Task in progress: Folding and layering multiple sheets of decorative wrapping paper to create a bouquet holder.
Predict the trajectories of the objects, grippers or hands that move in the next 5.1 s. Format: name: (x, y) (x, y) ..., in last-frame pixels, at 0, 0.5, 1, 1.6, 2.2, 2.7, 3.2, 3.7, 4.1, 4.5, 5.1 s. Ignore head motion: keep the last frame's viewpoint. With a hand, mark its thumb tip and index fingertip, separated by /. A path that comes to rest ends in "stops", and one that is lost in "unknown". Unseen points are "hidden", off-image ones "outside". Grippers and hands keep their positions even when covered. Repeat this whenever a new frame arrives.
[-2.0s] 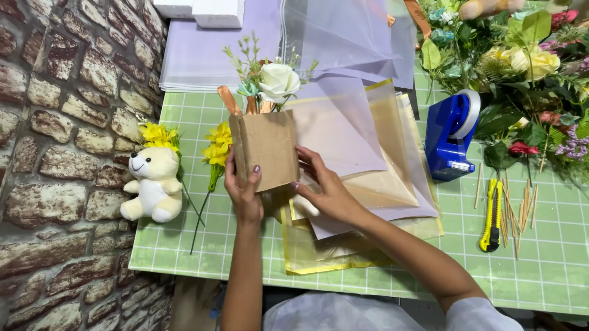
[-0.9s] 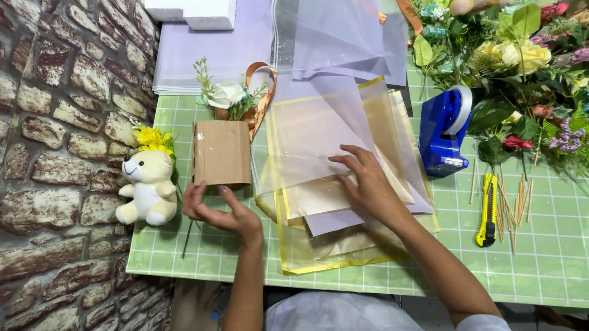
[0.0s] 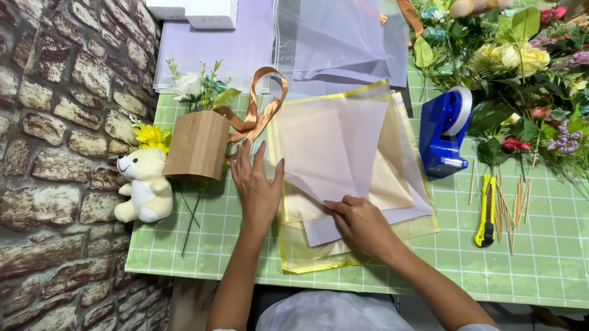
translucent lavender wrapping sheet: (333, 147) (349, 144) (344, 144) (338, 153) (315, 143) (311, 142) (311, 142) (330, 155) (324, 182) (324, 182) hidden
cream wrapping sheet with gold border: (387, 179) (387, 179) (387, 179) (387, 179) (360, 170) (366, 159) (382, 116) (458, 100) (399, 95) (342, 129) (329, 146)
left hand: (283, 162)/(265, 144) (319, 185)/(310, 169) (321, 200)/(297, 174) (325, 203)/(298, 173) (312, 189)/(279, 169) (313, 189)/(287, 166) (314, 192)/(298, 167) (332, 205)/(334, 186) (314, 202)/(306, 165) (305, 194)/(271, 165) (300, 191)/(286, 161)
right hand: (336, 213)/(329, 209) (334, 207)/(327, 193) (332, 197)/(321, 191) (337, 146)/(330, 134) (370, 163)/(377, 143) (384, 162)/(403, 145) (445, 141)/(446, 147) (485, 147)/(512, 136) (418, 157)/(440, 137) (364, 180)/(382, 158) (355, 191)/(371, 160)

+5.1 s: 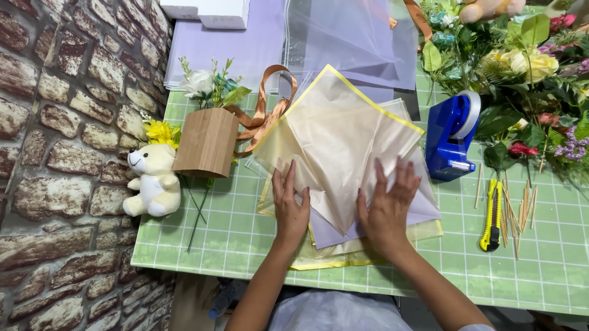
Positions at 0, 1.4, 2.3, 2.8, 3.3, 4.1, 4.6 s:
left hand: (306, 189)/(293, 159) (333, 198)/(328, 173) (318, 176)/(308, 159) (275, 181)/(272, 157) (286, 172)/(279, 153) (322, 188)/(319, 172) (323, 188)/(321, 171)
right hand: (361, 191)/(378, 160) (344, 184)/(338, 167) (335, 199)/(327, 182) (336, 200)/(327, 182) (336, 204)/(332, 208) (368, 184)/(380, 164) (378, 180)/(409, 164)

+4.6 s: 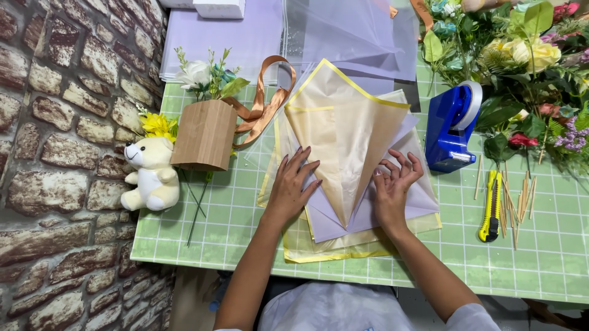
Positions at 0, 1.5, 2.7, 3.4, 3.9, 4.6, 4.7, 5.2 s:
left hand: (322, 180)/(320, 163) (338, 194)/(325, 158) (343, 193)/(332, 136) (349, 186)/(339, 139) stops
right hand: (378, 172)/(409, 155) (346, 174)/(347, 160) (336, 167)/(339, 130) (337, 163)/(339, 131) (410, 154)/(412, 152) (470, 153)/(460, 151) (472, 154)/(463, 153) (453, 172)/(447, 173)

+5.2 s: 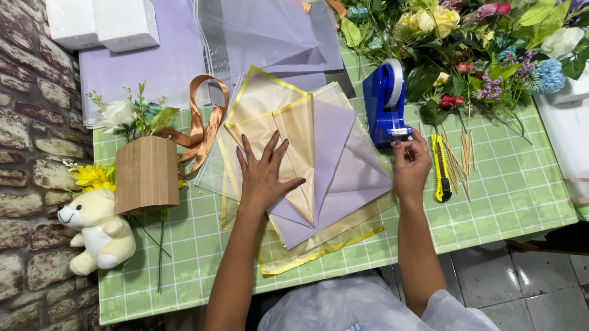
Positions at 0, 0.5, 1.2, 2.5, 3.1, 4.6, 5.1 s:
right hand: (397, 144)/(393, 146) (413, 139)/(409, 141) (281, 118)/(271, 78) (268, 121)/(258, 87) (269, 121)/(257, 91) (276, 119)/(261, 93) (273, 119)/(274, 80)

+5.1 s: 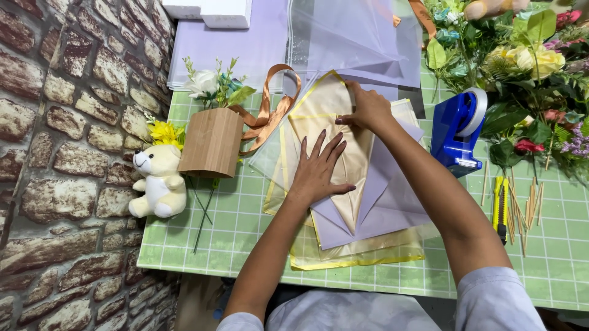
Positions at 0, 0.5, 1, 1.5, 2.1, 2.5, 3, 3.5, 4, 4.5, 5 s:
left hand: (356, 189)/(345, 142) (358, 189)/(344, 140) (346, 190)/(335, 145) (350, 198)/(347, 153) (350, 198)/(349, 153) (350, 198)/(348, 153) (351, 198)/(348, 153) (350, 198)/(348, 153) (350, 198)/(349, 153) (350, 198)/(349, 154) (349, 197)/(342, 159)
right hand: (336, 122)/(347, 85) (353, 151)/(349, 131) (345, 186)/(350, 159) (352, 182)/(357, 158) (478, 164)/(475, 156) (477, 152)/(474, 153) (472, 174)/(472, 176) (462, 177)/(467, 175) (454, 172)/(456, 173) (355, 177)/(349, 173) (346, 180)/(337, 156)

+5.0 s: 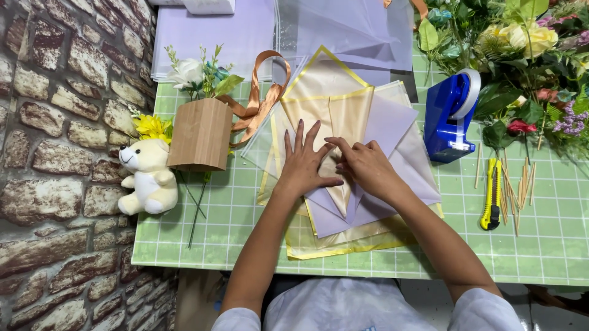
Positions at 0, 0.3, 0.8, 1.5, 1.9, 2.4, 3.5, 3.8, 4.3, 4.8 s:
cream wrapping sheet with gold border: (330, 123) (331, 123) (330, 123) (330, 122) (332, 125) (343, 144) (348, 168) (346, 167) (345, 168) (347, 155)
left hand: (343, 185)/(334, 146) (343, 186)/(335, 143) (342, 185)/(339, 141) (316, 140)/(294, 117) (308, 136)/(276, 108) (327, 134)/(320, 129) (345, 154)/(338, 151) (343, 152)/(335, 151) (338, 149)/(331, 149) (332, 140)/(331, 135)
right hand: (339, 168)/(329, 143) (335, 173)/(330, 145) (337, 173)/(344, 128) (359, 155)/(372, 129) (358, 152)/(376, 129) (348, 156)/(368, 132) (361, 149)/(366, 151) (364, 150)/(366, 149) (359, 151)/(359, 149) (370, 142)/(401, 116)

